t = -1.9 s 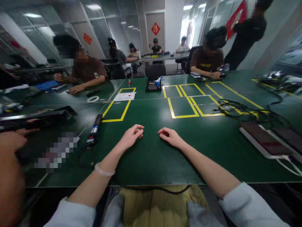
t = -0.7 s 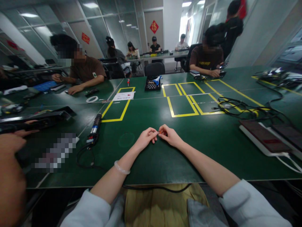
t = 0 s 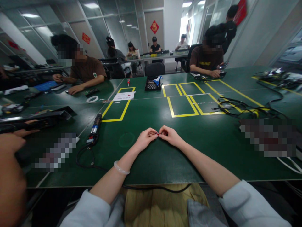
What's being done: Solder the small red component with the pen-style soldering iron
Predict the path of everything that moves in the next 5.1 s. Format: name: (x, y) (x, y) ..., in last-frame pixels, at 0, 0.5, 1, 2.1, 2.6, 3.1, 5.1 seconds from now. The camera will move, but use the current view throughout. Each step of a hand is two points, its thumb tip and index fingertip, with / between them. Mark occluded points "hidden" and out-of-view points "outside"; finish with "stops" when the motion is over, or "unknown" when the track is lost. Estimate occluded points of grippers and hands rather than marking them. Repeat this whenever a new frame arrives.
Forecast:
black pen-style soldering iron: (95, 129) (95, 129) (95, 129) (120, 124) (152, 124) (153, 125) hidden
left hand: (159, 136)/(157, 134) (158, 136)/(156, 133) (121, 131)/(118, 124) (124, 136)/(119, 129) (154, 138)/(151, 128) (155, 139)/(153, 128) unknown

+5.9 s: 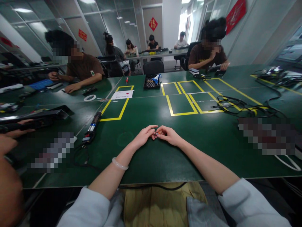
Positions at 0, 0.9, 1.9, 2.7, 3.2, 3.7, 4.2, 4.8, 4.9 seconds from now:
black pen-style soldering iron: (93, 126) (93, 126) (93, 126) (111, 124) (119, 123) (153, 123) (155, 123) (145, 122) (137, 124)
left hand: (156, 130)/(158, 127) (157, 135)/(156, 133) (153, 134)/(151, 133) unknown

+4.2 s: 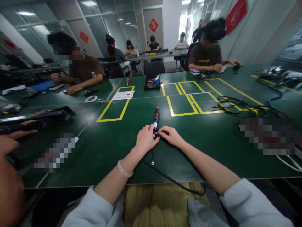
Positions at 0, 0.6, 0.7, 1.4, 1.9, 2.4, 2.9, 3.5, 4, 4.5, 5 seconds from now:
black pen-style soldering iron: (155, 124) (146, 123) (138, 124) (94, 126) (93, 128) (93, 128) (93, 128) (93, 128) (93, 128) (104, 126) (113, 124)
small red component: (158, 134) hidden hidden hidden (149, 135) (158, 133) stops
left hand: (159, 137)/(154, 126) (146, 137)/(143, 125) (137, 137)/(134, 126) (96, 137)/(91, 135) (153, 129)/(155, 124) (157, 130)/(159, 131) (160, 136)/(159, 132) (160, 136)/(157, 133) (130, 129)/(129, 124) unknown

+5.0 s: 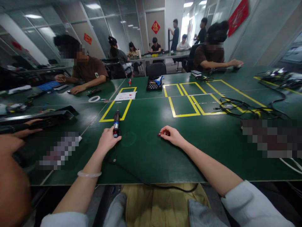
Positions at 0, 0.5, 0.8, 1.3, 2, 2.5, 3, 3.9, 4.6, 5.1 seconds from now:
black pen-style soldering iron: (116, 124) (154, 124) (158, 124) (158, 123) (115, 126) (97, 126) stops
small red component: (159, 134) (160, 133) (160, 134) (160, 134) hidden hidden (138, 134) (160, 134) stops
left hand: (121, 136)/(116, 128) (156, 138)/(154, 126) (160, 139)/(158, 126) (162, 135)/(157, 124) (116, 137)/(111, 129) (98, 136)/(90, 133) (139, 129)/(139, 130) (162, 134)/(161, 135) (162, 136)/(159, 133) (148, 130)/(148, 131)

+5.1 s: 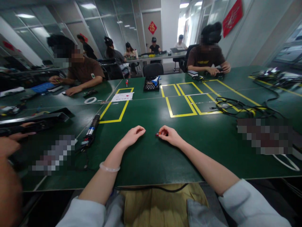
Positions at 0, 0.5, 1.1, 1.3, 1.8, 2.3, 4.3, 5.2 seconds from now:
black pen-style soldering iron: (92, 130) (92, 129) (100, 129) (112, 128) (149, 124) (152, 125) (94, 127) (93, 130)
left hand: (145, 131)/(145, 132) (95, 140)/(87, 134) (105, 141)/(99, 135) (117, 140)/(111, 133) (151, 139)/(148, 129) (154, 139)/(151, 128) (96, 136)/(92, 137) (154, 132)/(156, 131)

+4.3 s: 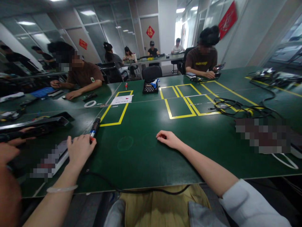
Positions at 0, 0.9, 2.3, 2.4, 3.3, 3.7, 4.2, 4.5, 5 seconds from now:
black pen-style soldering iron: (94, 131) (93, 133) (93, 133) (93, 133) (92, 133) (101, 131) (144, 126) (155, 126) (155, 126)
left hand: (96, 139)/(93, 141) (153, 133)/(156, 132) (157, 138)/(156, 137) (156, 137)/(156, 136) (95, 145)/(90, 139) (106, 143)/(101, 138) (147, 140)/(143, 130) (157, 141)/(154, 129) (158, 140)/(154, 128)

